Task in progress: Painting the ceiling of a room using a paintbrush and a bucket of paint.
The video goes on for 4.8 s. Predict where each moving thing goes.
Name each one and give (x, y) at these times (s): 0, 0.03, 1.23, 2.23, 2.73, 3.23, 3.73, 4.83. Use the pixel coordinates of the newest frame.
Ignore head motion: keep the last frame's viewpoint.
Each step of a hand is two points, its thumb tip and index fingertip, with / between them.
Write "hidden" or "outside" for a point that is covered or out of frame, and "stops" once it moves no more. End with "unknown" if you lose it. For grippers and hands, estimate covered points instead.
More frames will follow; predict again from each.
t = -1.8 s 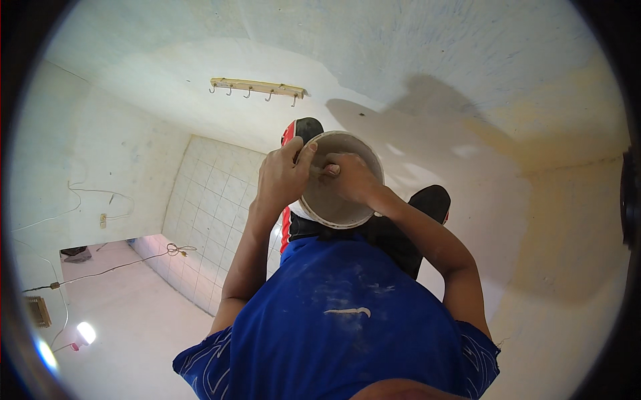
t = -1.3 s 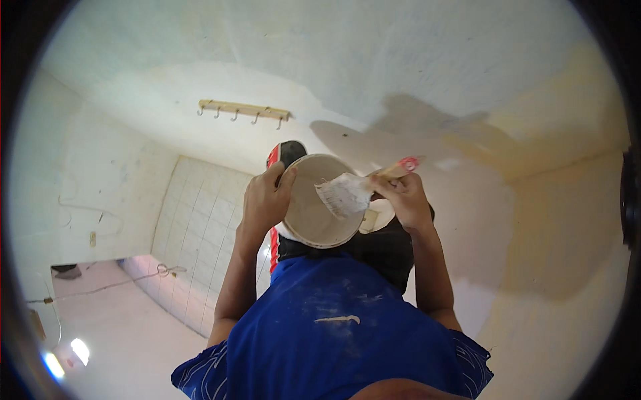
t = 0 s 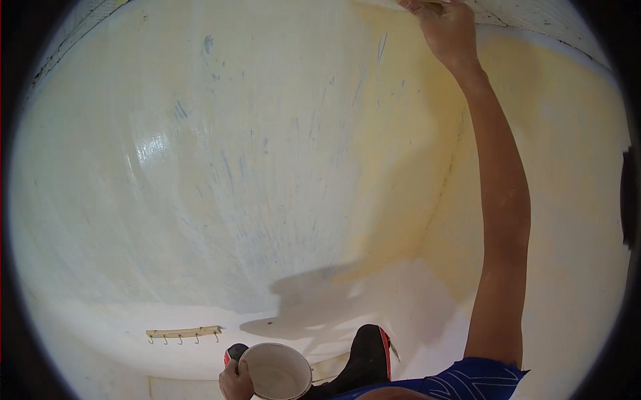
wooden-handled paintbrush: (419, 4) (420, 2) (370, 154) (371, 159) (379, 89) (358, 141) (371, 140) hidden
left hand: (243, 361)/(240, 354) (243, 360)/(240, 353) (241, 364)/(240, 372) stops
right hand: outside outside (374, 154)/(375, 144) (369, 164)/(366, 155) (388, 94)/(376, 83) (365, 149)/(347, 139) (379, 142)/(364, 129) outside

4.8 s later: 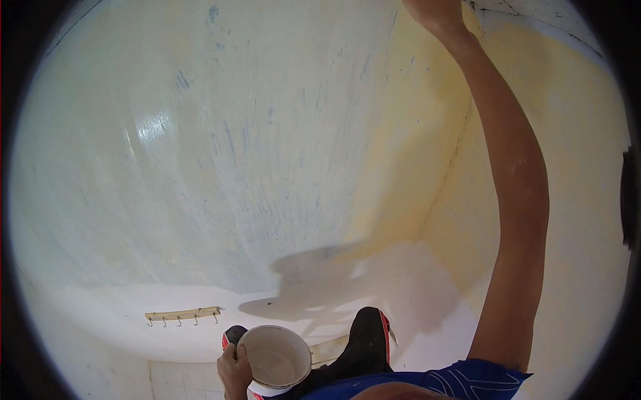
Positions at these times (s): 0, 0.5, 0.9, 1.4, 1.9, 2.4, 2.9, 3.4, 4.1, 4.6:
white paint bucket: (273, 360) (274, 360) (274, 360) (273, 362) (273, 362) (270, 361) (271, 360) (268, 362) (270, 373) (271, 367)
wooden-handled paintbrush: hidden (362, 148) outside (345, 170) (423, 62) (349, 256) (435, 123) (345, 265) (350, 246) (347, 254)
left hand: (241, 346)/(239, 359) (241, 347)/(240, 359) (241, 346)/(239, 358) (239, 349)/(237, 362) (238, 348)/(236, 362) (235, 348)/(234, 362) (237, 347)/(234, 363) (233, 349)/(230, 366) (230, 360)/(228, 377) (232, 355)/(231, 371)
right hand: outside (361, 144)/(348, 133) outside (342, 174)/(335, 169) (390, 58)/(386, 48) (357, 257)/(352, 254) (405, 92)/(410, 90) (351, 272)/(345, 267) (351, 257)/(349, 249) (351, 261)/(347, 255)

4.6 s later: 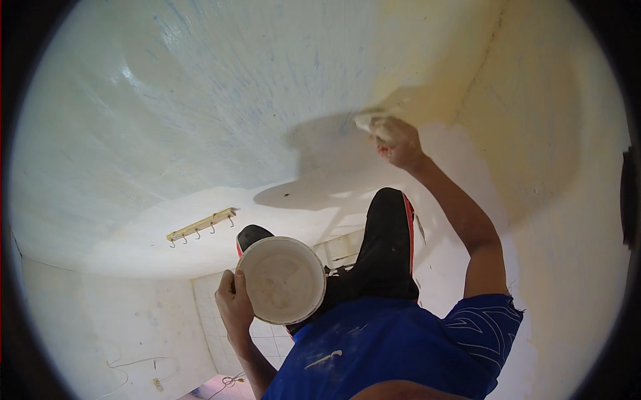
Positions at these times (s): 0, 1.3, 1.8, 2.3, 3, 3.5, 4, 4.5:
wooden-handled paintbrush: (373, 130) (372, 104) (375, 97) (360, 129) (295, 250) (270, 272) (276, 278) (271, 276)
left hand: (237, 270)/(238, 290) (240, 261)/(240, 281) (243, 261)/(241, 281) (242, 264)/(240, 283) (245, 257)/(245, 275) stops
right hand: (378, 139)/(373, 130) (373, 115)/(373, 106) (382, 108)/(370, 98) (363, 134)/(361, 129) (295, 252)/(294, 243) (274, 278)/(268, 276) (280, 281)/(272, 279) (279, 277)/(270, 275)

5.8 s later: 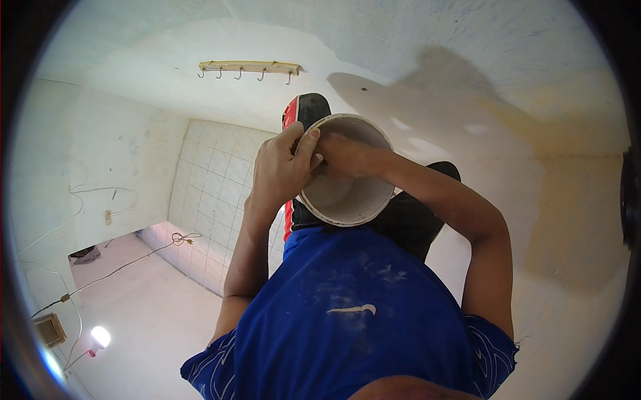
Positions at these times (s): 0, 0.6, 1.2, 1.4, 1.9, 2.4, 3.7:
wooden-handled paintbrush: (319, 166) (315, 167) (314, 165) (322, 173) (436, 168) (619, 177) hidden
left hand: (316, 131)/(301, 152) (316, 131)/(301, 150) (316, 130)/(301, 152) (312, 130)/(295, 149) (318, 125)/(301, 142) (314, 131)/(299, 147) (320, 133)/(315, 119)
right hand: (319, 175)/(309, 162) (314, 174)/(307, 164) (314, 176)/(308, 165) (331, 180)/(323, 171) (436, 195)/(447, 190) unknown

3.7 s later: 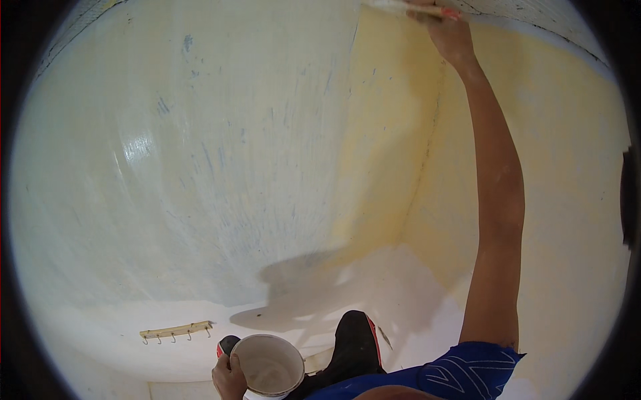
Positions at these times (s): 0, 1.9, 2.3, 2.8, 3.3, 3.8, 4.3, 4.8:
wooden-handled paintbrush: (411, 9) (385, 91) (383, 94) (388, 100) (393, 105) (410, 27) (378, 88) (369, 106)
left hand: (237, 354)/(232, 348) (232, 357)/(232, 371) (233, 355)/(233, 369) (232, 356)/(231, 369) (232, 356)/(233, 369) (227, 362)/(228, 368) (231, 360)/(229, 363) (225, 369)/(226, 381)
right hand: (408, 10)/(410, 10) (383, 89)/(395, 94) (381, 98)/(386, 88) outside (392, 107)/(394, 99) (395, 26)/(396, 21) (375, 93)/(376, 81) (368, 108)/(361, 99)

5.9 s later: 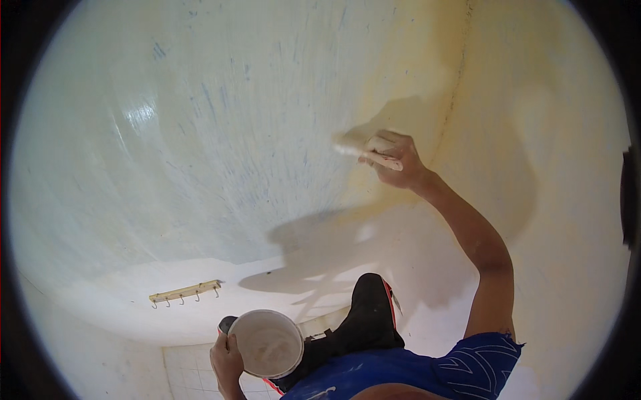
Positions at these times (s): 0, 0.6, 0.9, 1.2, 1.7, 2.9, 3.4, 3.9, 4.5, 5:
wooden-handled paintbrush: (366, 154) (417, 30) (373, 167) (365, 176) (345, 105) (317, 224) (351, 262) (287, 318) (278, 341) (285, 345)
left hand: (231, 335)/(231, 346) (231, 331)/(232, 344) (232, 331)/(231, 344) (233, 327)/(233, 341) (234, 325)/(234, 338) (233, 326)/(232, 338) (240, 328)/(238, 341) (241, 321)/(238, 334) stops
right hand: (367, 153)/(362, 147) (393, 30)/(395, 21) (370, 176)/(372, 169) (370, 176)/(365, 175) (354, 123)/(345, 113) (323, 232)/(319, 225) (363, 259)/(360, 259) (285, 319)/(287, 315) (280, 339)/(279, 339) (283, 346)/(285, 343)

